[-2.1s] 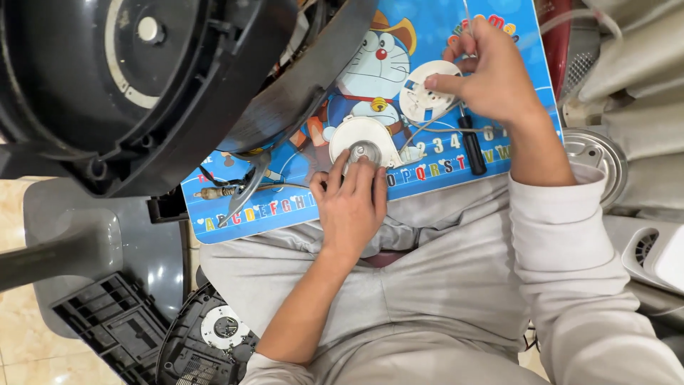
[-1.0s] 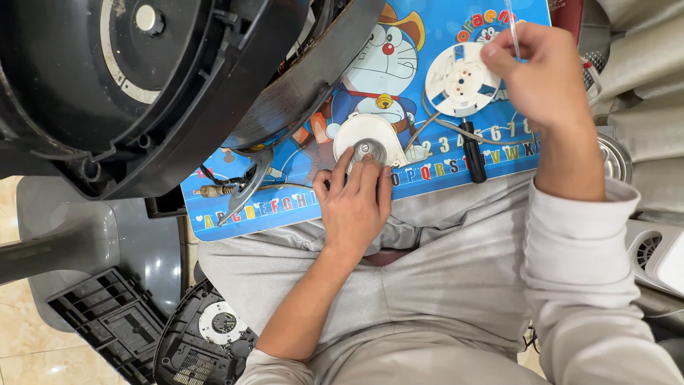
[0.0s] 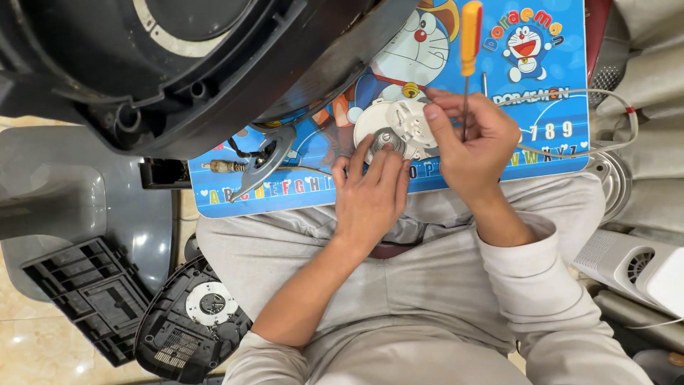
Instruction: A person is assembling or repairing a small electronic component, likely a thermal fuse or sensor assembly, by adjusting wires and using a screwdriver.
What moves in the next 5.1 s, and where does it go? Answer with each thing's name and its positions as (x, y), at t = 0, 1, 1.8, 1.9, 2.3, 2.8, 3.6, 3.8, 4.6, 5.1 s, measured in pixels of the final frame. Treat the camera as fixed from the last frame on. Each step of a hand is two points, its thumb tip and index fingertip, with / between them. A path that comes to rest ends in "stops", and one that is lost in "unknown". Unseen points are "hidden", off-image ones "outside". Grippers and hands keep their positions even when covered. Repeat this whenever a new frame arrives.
white round plastic reel disc with grey cord: (414, 125) (406, 127) (383, 133) (383, 133) (382, 132) (384, 129) stops
screwdriver with red and yellow handle: (468, 66) (403, 106) (366, 139) (367, 139) (375, 143) (374, 141) (378, 143) (379, 144) (399, 135) (649, 132)
left hand: (408, 157)/(400, 160) (410, 162)/(402, 159) (431, 204)/(402, 164) (431, 206)/(401, 164) (426, 219)/(403, 160) (415, 226)/(398, 161) (419, 230)/(403, 159) (420, 231)/(404, 158) (424, 229)/(404, 150) (426, 226)/(399, 149)
right hand: (428, 105)/(436, 104) (413, 137)/(420, 113) (384, 170)/(384, 143) (385, 165)/(387, 143) (395, 160)/(391, 142) (392, 162)/(387, 137) (401, 160)/(391, 136) (402, 161)/(395, 139) (418, 147)/(415, 145) (593, 121)/(593, 115)

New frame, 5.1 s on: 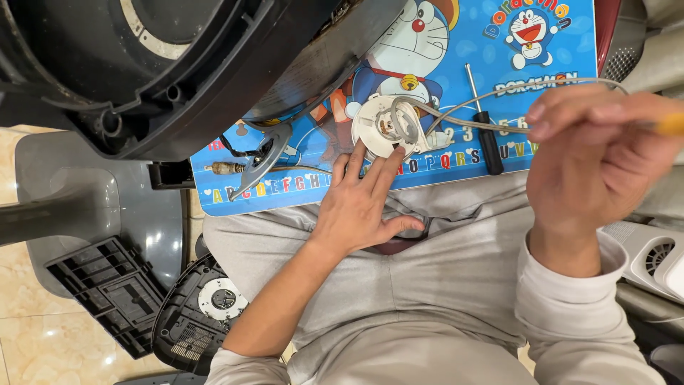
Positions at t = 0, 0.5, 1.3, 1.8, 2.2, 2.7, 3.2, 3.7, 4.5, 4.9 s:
screwdriver with red and yellow handle: (654, 126) (531, 154) (511, 67) (514, 74) (519, 95) (511, 111) (497, 96) (501, 96) (484, 94) (479, 94)
left hand: (428, 225)/(398, 148) (429, 225)/(400, 148) (429, 226)/(402, 148) (427, 229)/(406, 148) (428, 229)/(406, 148) (426, 233)/(409, 149) (420, 216)/(407, 151) (403, 181)/(398, 144) (379, 156)/(371, 122) (377, 155)/(350, 93)
right hand: (594, 116)/(594, 110) (469, 136)/(497, 136) (437, 101)/(450, 81) (425, 106)/(430, 104) (418, 114)/(434, 115) (407, 119)/(423, 123) (403, 114)/(417, 120) (407, 112)/(420, 118) (402, 113)/(413, 121) (400, 114)/(411, 120)

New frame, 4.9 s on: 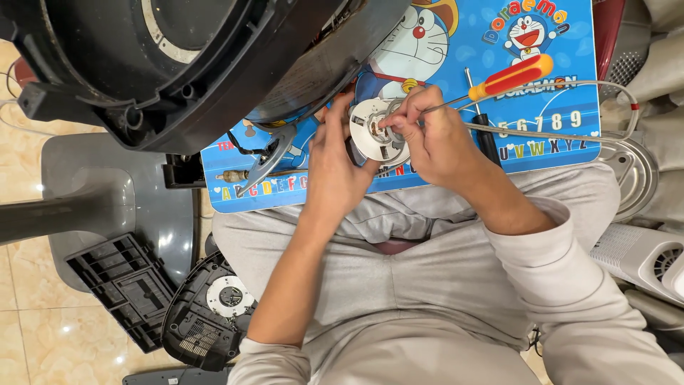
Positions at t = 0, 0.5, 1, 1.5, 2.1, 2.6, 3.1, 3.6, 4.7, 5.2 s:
screwdriver with red and yellow handle: (473, 94) (471, 92) (471, 92) (476, 92) (488, 93) (490, 93) (487, 95) (483, 97) (481, 106) (487, 100)
left hand: (378, 154)/(352, 95) (377, 156)/(369, 103) (375, 155)/(367, 103) (378, 158)/(364, 120) (376, 151)/(372, 168) (376, 152)/(370, 173) (375, 153)/(364, 183) (385, 149)/(370, 189) (385, 146)/(366, 123) (382, 164)/(372, 132)

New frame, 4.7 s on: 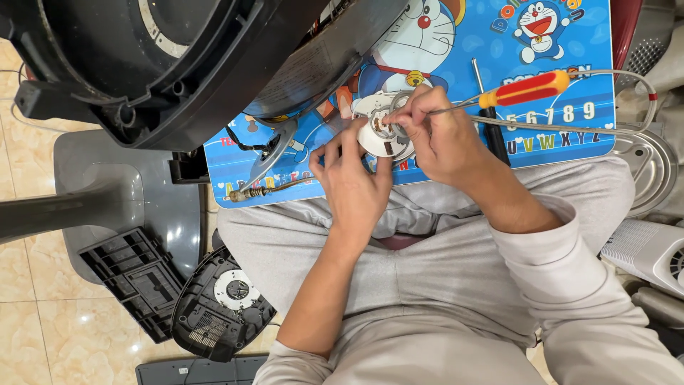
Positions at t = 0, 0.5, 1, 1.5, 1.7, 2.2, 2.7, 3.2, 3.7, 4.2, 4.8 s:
white round plastic reel disc with grey cord: (385, 125) (384, 125) (383, 125) (385, 124) (386, 125) (385, 125) (391, 122) (407, 112) (413, 113) (424, 113) (423, 115)
screwdriver with red and yellow handle: (484, 101) (491, 95) (487, 94) (492, 90) (492, 87) (496, 84) (480, 98) (538, 57) (581, 31) (596, 28) (607, 54)
left hand: (386, 143)/(366, 119) (383, 161)/(372, 128) (401, 185)/(398, 165) (392, 184)/(400, 168) (395, 187)/(398, 167) (402, 189)/(397, 155) (404, 186)/(400, 148) (407, 188)/(398, 141) (406, 186)/(409, 146) stops
right hand: (402, 115)/(415, 122) (405, 113)/(418, 120) (403, 114)/(416, 121) (404, 111)/(418, 119) (405, 110)/(418, 118) (406, 109)/(420, 116) (408, 113)/(414, 111) (434, 96)/(446, 93) (450, 85)/(470, 78) (463, 80)/(480, 69) (462, 90)/(482, 78)

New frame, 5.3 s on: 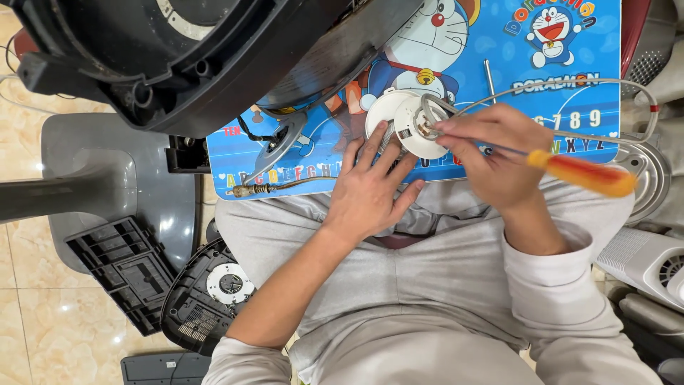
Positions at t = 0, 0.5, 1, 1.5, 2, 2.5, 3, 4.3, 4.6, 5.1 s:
white round plastic reel disc with grey cord: (424, 127) (425, 129) (410, 124) (404, 116) (403, 117) (421, 108) (421, 108) (417, 106) (407, 120) (400, 120)
screwdriver with red and yellow handle: (537, 159) (543, 115) (399, 158) (378, 154) (414, 128) (632, 105) (509, 142) (474, 207) (459, 206) (427, 180)
right hand: (438, 133)/(442, 126) (508, 138)/(502, 145) (439, 148)/(433, 140) (434, 147)/(416, 143) (451, 146)/(444, 144) (534, 133)/(513, 155) (558, 130)/(517, 144) (434, 133)/(454, 149) (413, 139)/(436, 148) (412, 142)/(414, 124)

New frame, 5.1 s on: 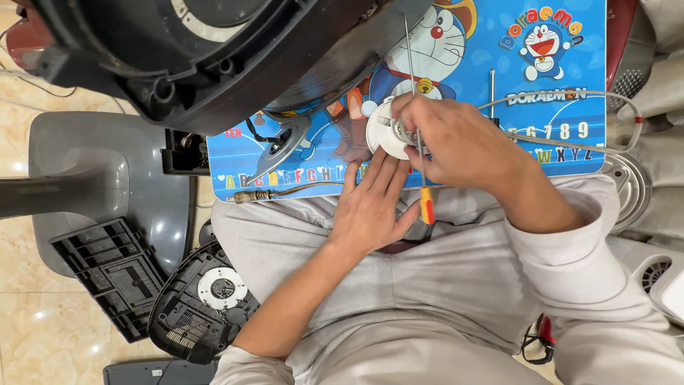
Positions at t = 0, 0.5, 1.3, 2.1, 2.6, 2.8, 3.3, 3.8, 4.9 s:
screwdriver with red and yellow handle: (424, 186) (412, 189) (415, 192) (408, 177) (405, 178) (407, 181) (407, 182) (423, 163) (425, 185)
left hand: (425, 196)/(409, 152) (419, 194)/(405, 148) (423, 195)/(406, 150) (425, 193)/(405, 152) (425, 190)/(402, 156) (428, 191)/(404, 156) (428, 186)/(406, 156) (415, 186)/(404, 164) (404, 157)/(397, 137)
right hand: (409, 149)/(412, 133) (406, 146)/(395, 121) (414, 143)/(404, 139) (407, 144)/(391, 123) (399, 147)/(436, 139) (400, 150)/(436, 142) (404, 147)/(431, 145) (402, 143)/(427, 144) (417, 144)/(434, 154)

